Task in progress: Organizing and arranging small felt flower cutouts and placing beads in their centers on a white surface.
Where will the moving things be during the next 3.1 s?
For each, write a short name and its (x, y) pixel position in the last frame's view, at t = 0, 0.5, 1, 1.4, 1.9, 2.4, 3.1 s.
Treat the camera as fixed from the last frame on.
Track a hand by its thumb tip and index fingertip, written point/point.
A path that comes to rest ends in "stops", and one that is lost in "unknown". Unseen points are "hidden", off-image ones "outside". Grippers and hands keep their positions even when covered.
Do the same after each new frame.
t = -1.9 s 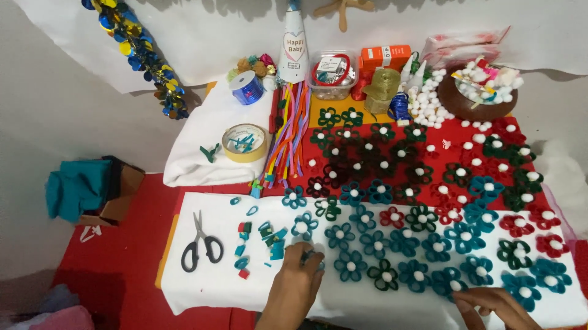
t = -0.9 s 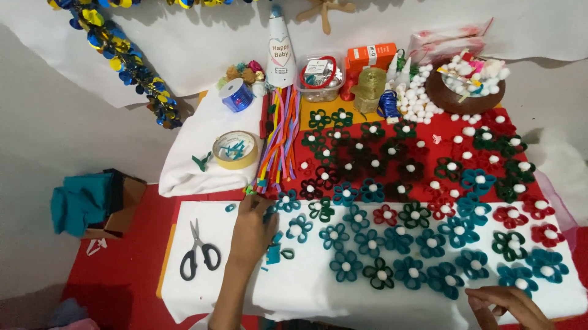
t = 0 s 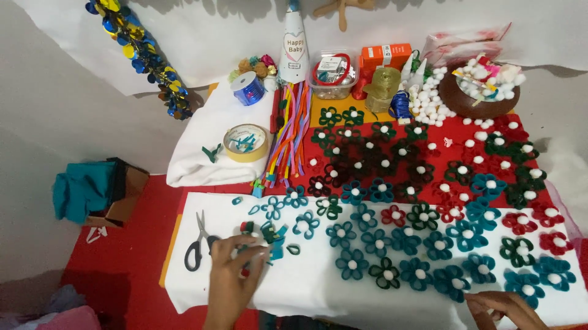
teal felt petal: hidden hidden hidden (236, 254) (234, 244) (262, 252) (242, 259)
left hand: (261, 257)/(263, 243) (252, 239)/(239, 230) (255, 241)/(251, 232) (245, 244)/(242, 234) (244, 239)/(241, 227) (274, 253)/(273, 244) (295, 280)/(305, 269)
right hand: outside/(467, 290) (492, 326)/(460, 290) (458, 307)/(448, 287) (456, 306)/(447, 286) (455, 305)/(449, 288) (451, 297)/(447, 291) (359, 275)/(338, 269)

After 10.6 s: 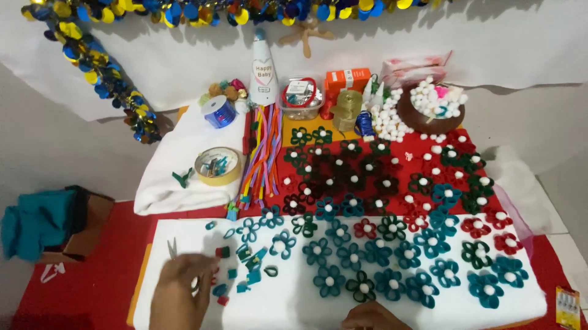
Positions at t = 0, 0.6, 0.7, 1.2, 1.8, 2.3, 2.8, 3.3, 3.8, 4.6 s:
red felt petal: (213, 280) (211, 279) (211, 280) (283, 292) stops
red felt petal: hidden (215, 264) (215, 264) (215, 264) (212, 267) (283, 296) (308, 319) (311, 316) (312, 317) (308, 302)
left hand: (212, 273)/(219, 259) (207, 288)/(215, 269) (207, 282)/(214, 272) (287, 294)/(290, 290) (217, 269)/(208, 265) (289, 301)/(284, 296) (310, 313)/(305, 319) (311, 323)/(306, 308) (316, 311)/(315, 317) (280, 311)/(278, 290)
right hand: outside/(342, 328) outside/(342, 321) outside/(336, 326) outside/(344, 321) (370, 322)/(366, 303) (320, 316)/(318, 308) (309, 315)/(311, 312) (317, 309)/(315, 305) (316, 309)/(314, 304) (310, 311)/(309, 299)

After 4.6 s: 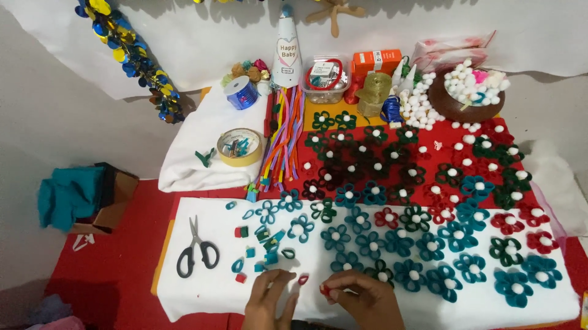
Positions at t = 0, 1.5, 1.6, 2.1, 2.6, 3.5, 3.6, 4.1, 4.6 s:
red felt petal: (324, 290) (307, 274) stops
white pom-pom bead with red felt petals: (458, 146) (458, 146) (458, 146) (458, 146) (458, 145) (307, 267) (306, 267) (307, 265) (300, 260)
left hand: (296, 296)/(294, 275) (294, 283)/(293, 264) (286, 287)/(284, 270) (279, 284)/(273, 271) (276, 289)/(274, 269) (306, 289)/(299, 264) (308, 287)/(300, 262) (309, 270)/(310, 258) (295, 261)/(295, 257)
right hand: (326, 299)/(325, 286) (398, 245)/(394, 228) (446, 216)/(437, 200) (466, 153)/(466, 142) (455, 150)/(457, 146) (318, 270)/(304, 271) (321, 270)/(306, 275) (323, 278)/(317, 264) (326, 268)/(323, 261)

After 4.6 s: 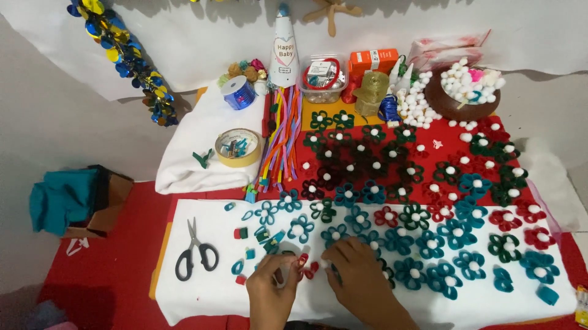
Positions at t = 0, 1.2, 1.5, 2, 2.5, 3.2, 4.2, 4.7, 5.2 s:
white pom-pom bead with red felt petals: (301, 261) (295, 268) (297, 269) (293, 269) (292, 272) (291, 274) (279, 289) (279, 290) (288, 277)
left hand: (296, 263)/(295, 258) (285, 272)/(288, 259) (289, 272)/(296, 264) (291, 272)/(290, 262) (293, 272)/(295, 268) (291, 278)/(293, 267) (289, 285)/(287, 279) (290, 287)/(287, 280) (289, 282)/(287, 269)
right hand: (327, 269)/(324, 261) (320, 263)/(311, 266) (322, 263)/(314, 269) (314, 266)/(312, 269) (321, 262)/(309, 267) (322, 268)/(322, 268) (329, 248)/(320, 246) (311, 247)/(318, 244) (316, 268)/(315, 268)

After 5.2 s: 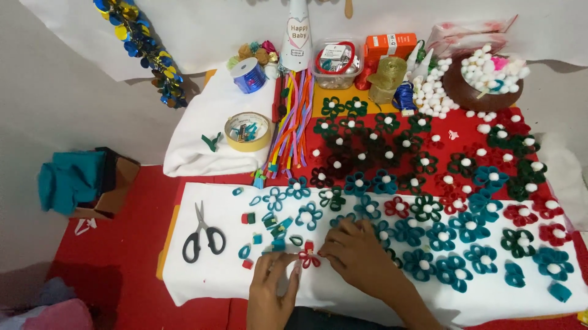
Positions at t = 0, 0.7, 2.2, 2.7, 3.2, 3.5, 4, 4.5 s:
white pom-pom bead with red felt petals: (298, 262) (312, 250) (312, 257) (307, 261) (348, 233) (375, 214) (426, 180) (461, 130)
left hand: (297, 267)/(295, 255) (302, 261)/(313, 246) (305, 268)/(303, 248) (284, 275)/(275, 254) stops
right hand: (325, 255)/(324, 255) (336, 262)/(335, 250) (325, 251)/(325, 250) (307, 264)/(303, 246) (304, 257)/(303, 246) (311, 264)/(303, 256) (413, 189)/(400, 175) (449, 134)/(449, 130)

